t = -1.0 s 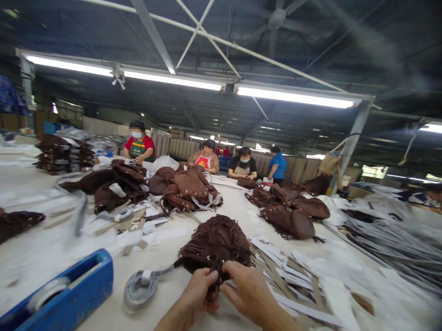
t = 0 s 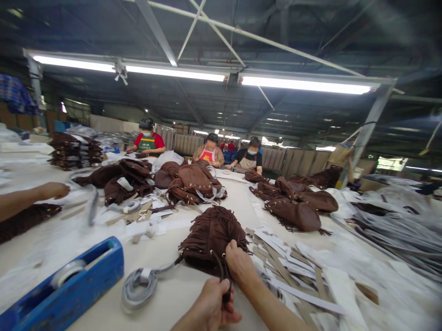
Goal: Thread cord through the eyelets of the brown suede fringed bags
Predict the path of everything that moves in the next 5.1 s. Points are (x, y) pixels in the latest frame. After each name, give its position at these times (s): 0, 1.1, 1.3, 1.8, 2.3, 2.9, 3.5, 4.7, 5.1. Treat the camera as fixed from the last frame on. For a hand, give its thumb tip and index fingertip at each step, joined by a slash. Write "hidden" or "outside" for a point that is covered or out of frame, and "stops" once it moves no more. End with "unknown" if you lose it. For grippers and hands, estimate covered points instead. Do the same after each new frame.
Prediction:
white tissue paper sheet: hidden (232, 307) (223, 290) (219, 298) (220, 296) (222, 295) (222, 298) hidden hidden
left hand: (223, 280)/(230, 288) (222, 273)/(217, 283) (223, 275)/(219, 286) (216, 282)/(212, 286) (213, 285)/(212, 275) (217, 283)/(219, 278) (227, 281)/(224, 282) unknown
right hand: (235, 256)/(228, 252) (238, 283)/(234, 281) (232, 281)/(232, 277) (233, 276)/(229, 291) (219, 284)/(226, 290) (221, 282)/(225, 283) (221, 289)/(220, 287) outside outside

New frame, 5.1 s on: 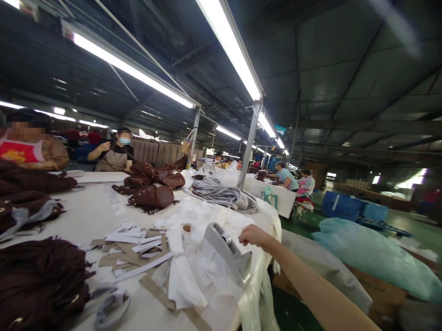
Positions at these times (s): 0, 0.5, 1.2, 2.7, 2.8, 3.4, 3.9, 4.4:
right hand: (237, 236)/(240, 240) (217, 300)/(223, 313) outside outside outside outside (80, 322)/outside outside

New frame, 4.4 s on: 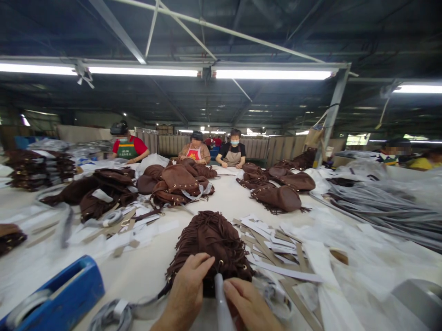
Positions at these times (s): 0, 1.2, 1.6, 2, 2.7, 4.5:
white tissue paper sheet: (222, 303) (212, 300) stops
left hand: (200, 276)/(216, 259) (183, 270)/(189, 276) (182, 266)/(190, 262) (181, 269)/(190, 260) (187, 263)/(178, 272) (171, 276)/(182, 249)
right hand: (221, 283)/(223, 301) (238, 271)/(233, 273) (241, 272)/(233, 273) (245, 271)/(237, 273) (259, 270)/(245, 267) unknown

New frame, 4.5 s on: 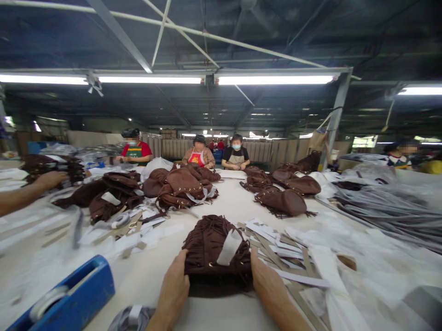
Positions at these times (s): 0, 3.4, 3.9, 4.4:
brown suede fringed bag: (216, 253) (55, 198) hidden hidden
brown suede fringed bag: (185, 187) (192, 204) (190, 261) (183, 274)
long grey wrapped strap: hidden (203, 221) (224, 326) (243, 295)
left hand: (178, 277)/(188, 251) (182, 181)/(185, 182) (156, 305)/(172, 289) (238, 320)/(241, 325)

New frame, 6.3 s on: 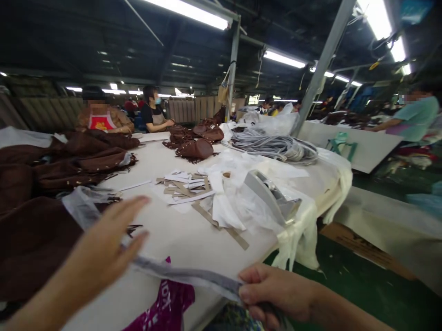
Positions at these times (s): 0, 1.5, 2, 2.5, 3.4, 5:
long grey wrapped strap: (193, 277) hidden hidden (182, 231) (185, 259) hidden

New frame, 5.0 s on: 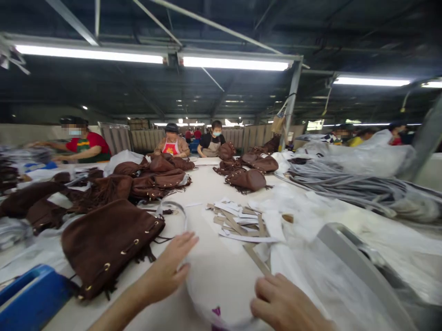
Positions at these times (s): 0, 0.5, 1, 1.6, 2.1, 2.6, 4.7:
long grey wrapped strap: hidden (218, 282) (229, 281) (225, 303) (230, 297) (241, 302) (249, 314)
left hand: (179, 269)/(193, 244) (191, 299)/(194, 311) unknown

